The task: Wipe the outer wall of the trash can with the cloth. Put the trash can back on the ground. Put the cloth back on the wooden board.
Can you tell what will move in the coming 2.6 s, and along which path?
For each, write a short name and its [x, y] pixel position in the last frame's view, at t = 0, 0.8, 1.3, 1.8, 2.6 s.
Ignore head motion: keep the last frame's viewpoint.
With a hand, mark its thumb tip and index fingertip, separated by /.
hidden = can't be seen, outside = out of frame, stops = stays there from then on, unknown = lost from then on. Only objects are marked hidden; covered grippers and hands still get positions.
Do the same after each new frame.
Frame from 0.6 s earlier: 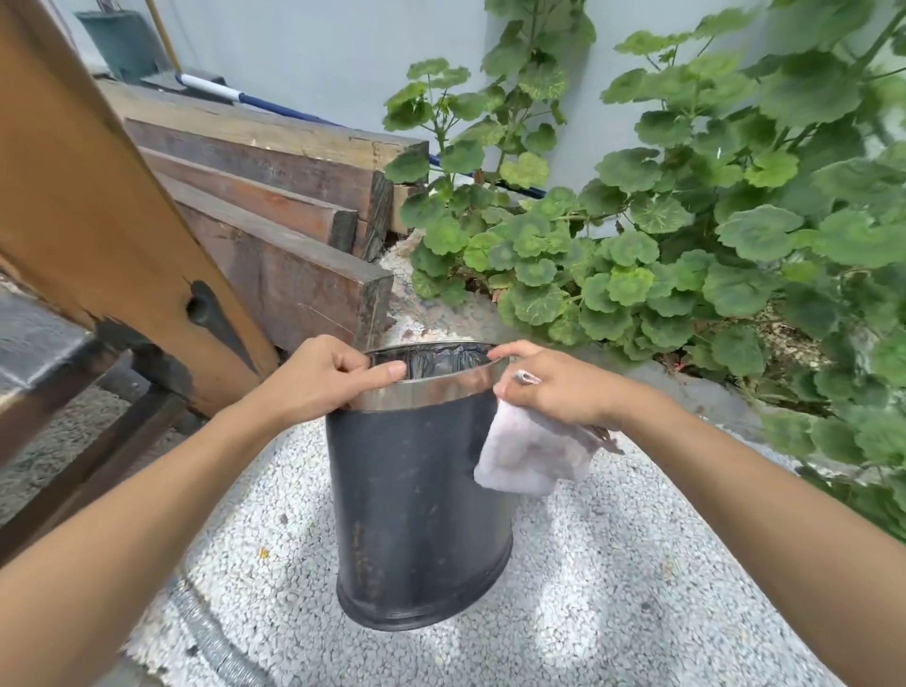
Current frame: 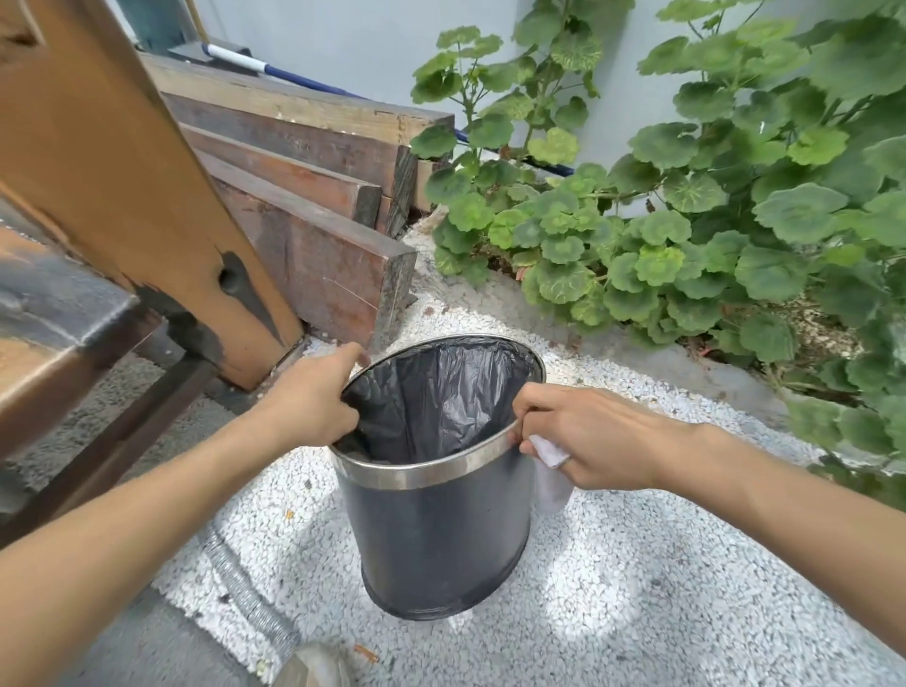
black trash can with metal rim: [439, 479] [511, 383] stops
stained white cloth: [551, 472] [637, 429] hidden hidden hidden
left hand: [340, 405]/[367, 366] [515, 343]/[491, 323] unknown
right hand: [538, 447]/[520, 446] [623, 342]/[604, 365] unknown

